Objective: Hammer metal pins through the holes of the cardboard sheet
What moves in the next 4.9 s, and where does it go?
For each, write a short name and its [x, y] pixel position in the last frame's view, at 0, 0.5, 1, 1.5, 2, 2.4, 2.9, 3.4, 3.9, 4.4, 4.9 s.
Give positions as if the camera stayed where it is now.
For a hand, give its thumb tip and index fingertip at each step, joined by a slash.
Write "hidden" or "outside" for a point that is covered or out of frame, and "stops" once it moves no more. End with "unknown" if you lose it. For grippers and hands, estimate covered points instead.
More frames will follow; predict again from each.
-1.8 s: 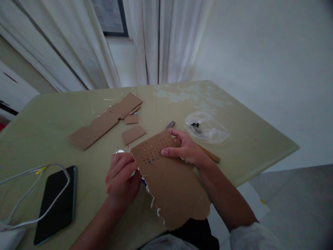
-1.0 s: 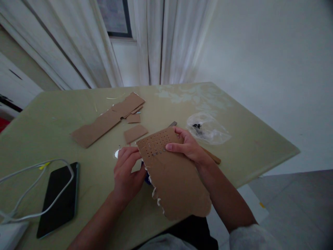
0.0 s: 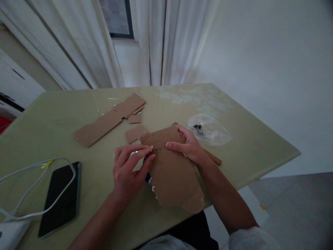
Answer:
perforated cardboard sheet: [173, 169] [173, 173] [171, 166] [173, 168] [178, 181] [177, 185] [176, 182] [172, 170] [171, 175] [173, 178] [171, 166]
left hand: [149, 153]/[151, 149] [146, 160]/[150, 164] [128, 146]/[125, 142] [132, 143]/[131, 138] [150, 158]/[154, 162] [154, 162]/[156, 167] [153, 162]/[156, 163] [140, 152]/[143, 143] [150, 158]/[155, 157] [146, 162]/[151, 163] [119, 141]/[118, 143]
right hand: [167, 147]/[168, 134] [165, 151]/[165, 137] [169, 139]/[171, 129] [170, 140]/[170, 128] [169, 151]/[168, 137] [167, 155]/[165, 140] [166, 154]/[165, 139] [168, 144]/[170, 134] [164, 154]/[167, 139] [162, 155]/[166, 141] [168, 140]/[171, 131]

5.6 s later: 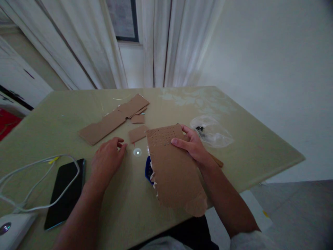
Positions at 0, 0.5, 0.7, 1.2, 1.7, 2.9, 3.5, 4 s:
perforated cardboard sheet: [174, 169] [179, 182] [179, 185] [175, 186] [174, 175] [174, 174] [174, 174] [174, 181]
left hand: [126, 143]/[125, 142] [154, 160]/[159, 161] [154, 160]/[158, 158] [155, 163]/[158, 166] [150, 155]/[154, 149] [130, 138]/[127, 133] [121, 146]/[120, 146] [151, 154]/[154, 150]
right hand: [172, 141]/[172, 130] [172, 150]/[170, 135] [171, 152]/[170, 137] [167, 157]/[166, 142] [168, 149]/[170, 137] [170, 146]/[171, 134] [172, 144]/[173, 132] [172, 151]/[172, 135]

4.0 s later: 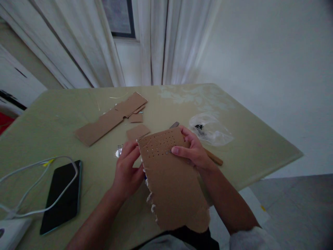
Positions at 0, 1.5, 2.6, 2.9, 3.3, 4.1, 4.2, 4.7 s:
perforated cardboard sheet: [174, 182] [169, 177] [170, 174] [171, 173] [173, 177] [173, 187] [173, 186] [172, 189]
left hand: [149, 154]/[152, 150] [159, 161]/[161, 157] [112, 146]/[113, 145] [115, 145]/[114, 143] [123, 141]/[125, 140] [158, 162]/[156, 170] [156, 160]/[157, 167] [153, 163]/[155, 168]
right hand: [171, 151]/[171, 135] [162, 158]/[166, 142] [168, 149]/[172, 136] [169, 148]/[172, 134] [171, 149]/[171, 134] [170, 153]/[167, 137] [170, 152]/[167, 137] [169, 156]/[167, 140]

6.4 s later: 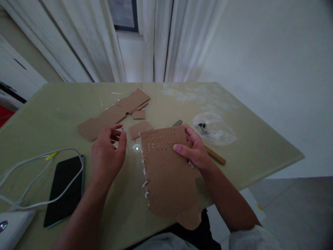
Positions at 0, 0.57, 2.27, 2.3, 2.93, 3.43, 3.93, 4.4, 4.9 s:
perforated cardboard sheet: [170, 176] [177, 183] [172, 192] [173, 192] [169, 180] [168, 172] [170, 169] [167, 183] [173, 192]
left hand: [125, 133]/[122, 127] [117, 140]/[116, 140] [151, 151]/[154, 152] [150, 149]/[152, 149] [160, 154]/[164, 154] [123, 133]/[121, 128] [113, 143]/[113, 142] [154, 155]/[154, 152] unknown
right hand: [173, 147]/[173, 132] [180, 145]/[175, 130] [175, 153]/[170, 140] [176, 152]/[171, 138] [166, 155]/[168, 140] [173, 143]/[174, 133] [176, 138]/[175, 128] [177, 144]/[169, 133] [176, 153]/[170, 143]

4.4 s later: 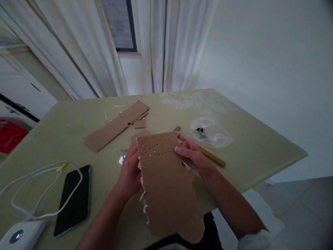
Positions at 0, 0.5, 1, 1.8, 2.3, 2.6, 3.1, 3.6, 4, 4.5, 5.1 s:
perforated cardboard sheet: [168, 186] [173, 195] [166, 190] [166, 181] [171, 163] [170, 166] [175, 156] [176, 156] [174, 163] stops
right hand: [174, 148]/[167, 139] [174, 157]/[168, 148] [171, 156]/[166, 148] [165, 159]/[165, 146] [176, 132]/[176, 132] [173, 138]/[175, 137] [179, 131]/[181, 134] [180, 131]/[183, 134] [178, 138]/[180, 138] stops

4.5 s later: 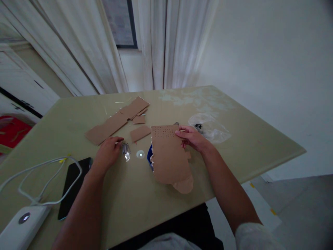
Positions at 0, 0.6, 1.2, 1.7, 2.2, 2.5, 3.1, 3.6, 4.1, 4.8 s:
hammer with wooden handle: [177, 124] [177, 124] [177, 124] [177, 124] [177, 124] [177, 124] [177, 124] [177, 124] [182, 131] [215, 112]
thin metal pin: hidden hidden hidden hidden hidden hidden hidden hidden [120, 148] [121, 135]
left hand: [120, 142]/[123, 140] [125, 145]/[127, 143] [131, 150]/[128, 143] [133, 148]/[131, 145] [143, 141]/[143, 144] [145, 140]/[148, 143] [121, 143]/[120, 145] [124, 151]/[120, 149] [116, 149]/[117, 153] [120, 138]/[122, 134]
right hand: [174, 133]/[176, 134] [174, 133]/[176, 134] [174, 133]/[177, 134] [175, 134]/[177, 134] [172, 138]/[174, 133] [170, 138]/[171, 131] [177, 126]/[178, 128] [179, 133]/[181, 133] [181, 133]/[183, 134] [216, 117]/[206, 126]

